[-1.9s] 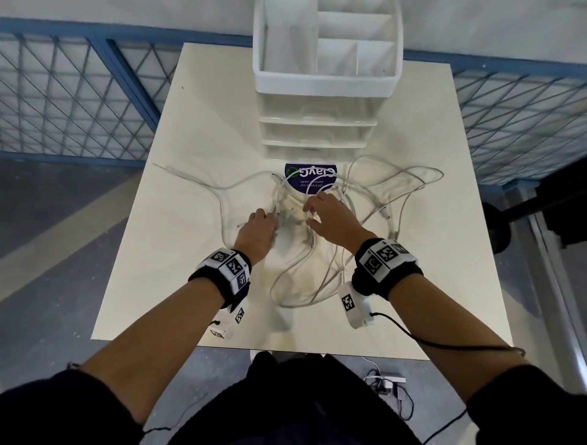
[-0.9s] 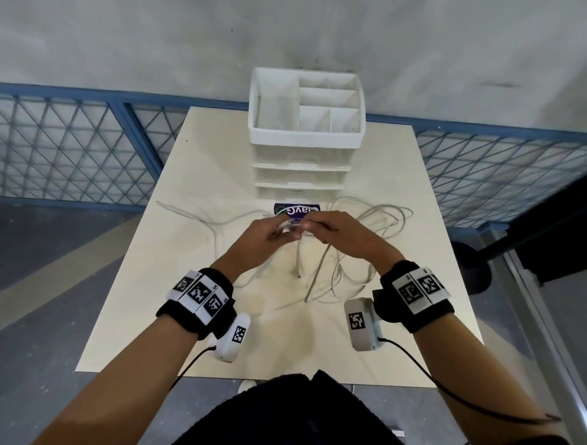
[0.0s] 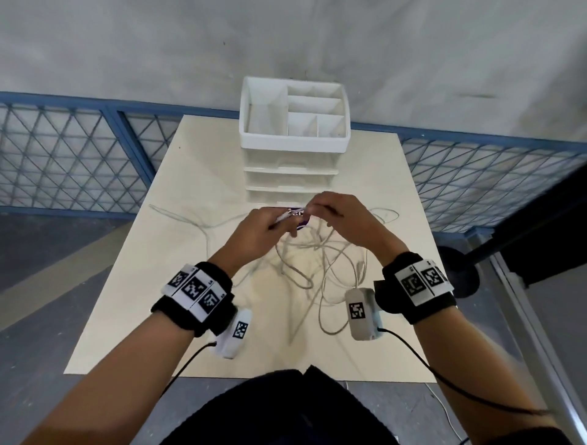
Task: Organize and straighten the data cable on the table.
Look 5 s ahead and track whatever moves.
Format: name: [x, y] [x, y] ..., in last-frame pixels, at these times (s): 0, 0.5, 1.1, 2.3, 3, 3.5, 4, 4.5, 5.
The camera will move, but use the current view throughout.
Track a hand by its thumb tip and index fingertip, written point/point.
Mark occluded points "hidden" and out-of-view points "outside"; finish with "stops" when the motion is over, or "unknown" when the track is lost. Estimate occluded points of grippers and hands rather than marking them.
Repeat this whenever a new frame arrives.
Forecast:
bunch of white data cables: [312, 248] [317, 237] [315, 259] [291, 239] [289, 250] [295, 225] [288, 237] [297, 204] [312, 231]
left hand: [299, 216]/[295, 232] [223, 172]/[211, 196] [236, 272]/[225, 281] [279, 179]/[293, 191] [291, 245]/[282, 236] [209, 201]/[203, 216] [256, 206]/[254, 185] [240, 193]/[238, 209] [246, 235]/[239, 238]
right hand: [309, 206]/[308, 215] [351, 228]/[348, 236] [375, 245]/[364, 259] [286, 218]/[289, 215] [293, 234]/[305, 241] [344, 202]/[351, 220] [318, 187]/[322, 201] [361, 180]/[377, 204] [382, 203]/[397, 223]

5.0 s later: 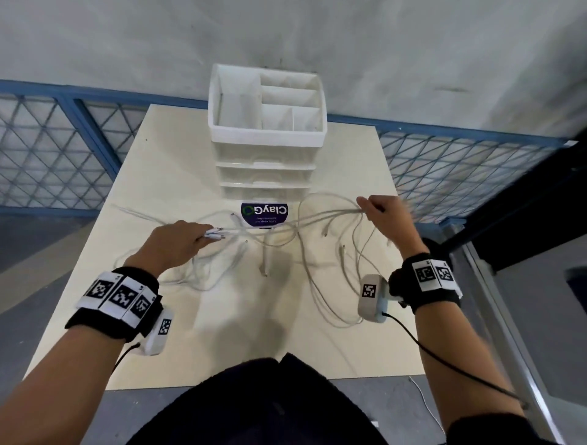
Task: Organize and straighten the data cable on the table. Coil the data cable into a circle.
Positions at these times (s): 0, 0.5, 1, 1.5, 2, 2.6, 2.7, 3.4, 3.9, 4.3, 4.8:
bunch of white data cables: [289, 229] [283, 267] [273, 277] [264, 255] [254, 236] [270, 224] [271, 223] [259, 236] [262, 244] [263, 237] [261, 253]
left hand: [219, 236]/[212, 238] [250, 265]/[238, 263] [253, 220]/[251, 233] [257, 182]/[267, 204] [143, 139]/[160, 165] [232, 210]/[227, 224] [229, 208]/[215, 225] [177, 175]/[172, 192] [168, 175]/[160, 190] [179, 199]/[165, 215] [210, 202]/[210, 218]
right hand: [359, 199]/[375, 220] [342, 242]/[335, 238] [306, 202]/[306, 198] [272, 174]/[266, 179] [286, 232]/[303, 254] [310, 212]/[326, 235] [313, 216]/[331, 236] [321, 265]/[323, 266] [307, 279]/[308, 280] [363, 217]/[358, 218] [335, 195]/[329, 198]

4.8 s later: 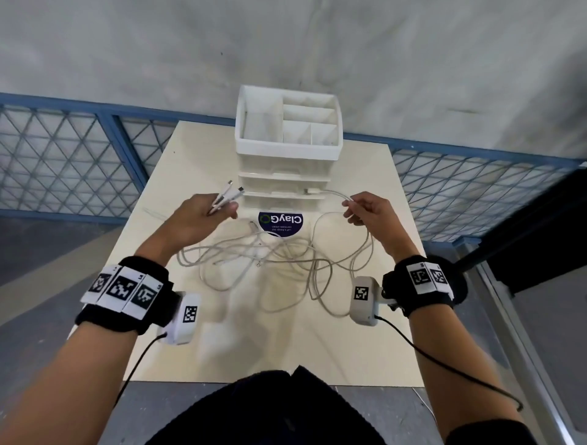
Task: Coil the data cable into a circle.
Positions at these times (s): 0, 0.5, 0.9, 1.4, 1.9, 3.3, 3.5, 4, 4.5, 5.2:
bunch of white data cables: [280, 255] [247, 237] [268, 239] [273, 278] [286, 260] [280, 314] [273, 308] [262, 292] [250, 284] [258, 245]
left hand: [236, 205]/[235, 220] [244, 124]/[243, 159] [183, 156]/[179, 182] [255, 113]/[254, 144] [218, 163]/[212, 172] [229, 290]/[224, 281] [238, 293]/[229, 286] [242, 224]/[245, 244] [241, 199]/[247, 216] [167, 171]/[178, 191]
right hand: [350, 203]/[344, 206] [253, 210]/[235, 210] [311, 230]/[328, 254] [264, 258]/[260, 274] [316, 243]/[330, 272] [356, 292]/[364, 296] [321, 294]/[330, 296] [274, 241]/[278, 237] [233, 270]/[229, 254] [295, 236]/[304, 261]

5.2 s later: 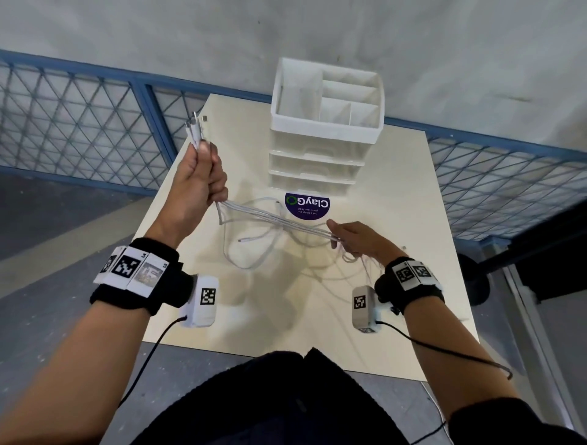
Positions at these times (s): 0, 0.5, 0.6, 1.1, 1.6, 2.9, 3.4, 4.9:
bunch of white data cables: [289, 226] [292, 250] [287, 255] [289, 267] [263, 291] [277, 277] [289, 284] [317, 235]
left hand: [206, 143]/[216, 163] [252, 128]/[266, 150] [239, 125]/[253, 147] [214, 197]/[211, 215] [158, 230]/[157, 244] [270, 186]/[280, 204] [298, 192]/[302, 213] [297, 228]/[286, 232]
right hand: [325, 219]/[332, 246] [275, 189]/[247, 203] [273, 194]/[247, 246] [352, 256]/[368, 280] [375, 262]/[384, 263] [283, 185]/[285, 178] [308, 175]/[297, 160] [362, 232]/[378, 253]

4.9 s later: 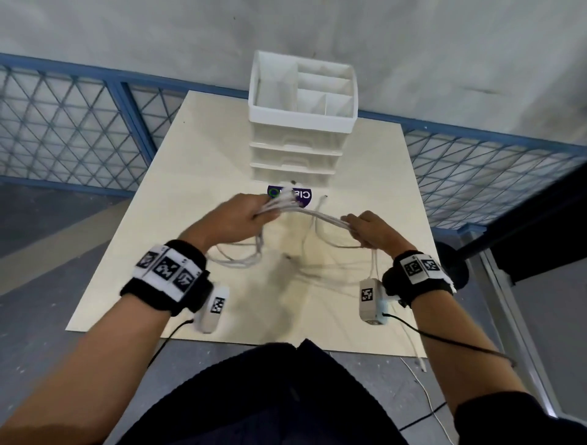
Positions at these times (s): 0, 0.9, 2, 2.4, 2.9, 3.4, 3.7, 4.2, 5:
bunch of white data cables: [298, 220] [281, 252] [277, 253] [270, 241] [318, 224] [320, 223] [325, 211] [297, 222] [287, 239]
left hand: [277, 213]/[267, 218] [277, 194]/[273, 207] [282, 188]/[280, 210] [260, 126]/[270, 147] [230, 205]/[243, 214] [272, 174]/[276, 220] [258, 163]/[248, 188] [263, 161]/[271, 179] [283, 181]/[286, 199]
right hand: [341, 216]/[357, 235] [284, 181]/[276, 159] [286, 169]/[274, 165] [282, 176]/[247, 212] [293, 181]/[301, 195] [290, 176]/[304, 193] [319, 155]/[321, 177] [278, 188]/[279, 210] [300, 166]/[293, 167]

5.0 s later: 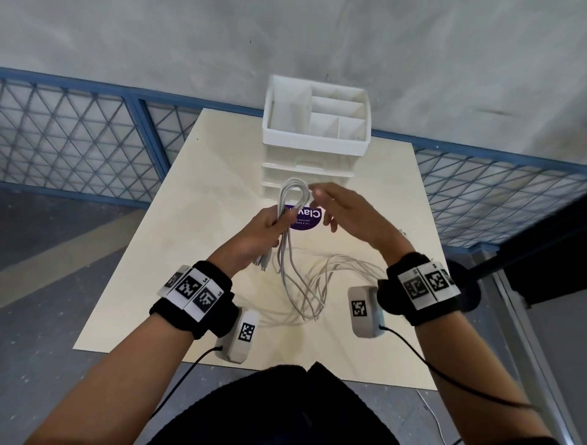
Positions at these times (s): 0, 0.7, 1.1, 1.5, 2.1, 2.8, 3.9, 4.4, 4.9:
bunch of white data cables: [298, 266] [300, 267] [300, 262] [297, 260] [285, 241] [297, 228] [297, 199] [305, 211] [301, 216]
left hand: [296, 207]/[299, 225] [304, 217]/[301, 233] [296, 193]/[325, 226] [301, 189]/[302, 221] [250, 156]/[248, 181] [307, 243]/[302, 238] [298, 192]/[288, 218] [312, 207]/[302, 229] [305, 201]/[306, 220]
right hand: [313, 192]/[306, 191] [309, 183]/[290, 180] [305, 179]/[288, 177] [307, 172]/[294, 177] [297, 243]/[297, 263] [305, 205]/[313, 230] [334, 187]/[325, 191] [332, 181]/[317, 193] [312, 195]/[304, 188]

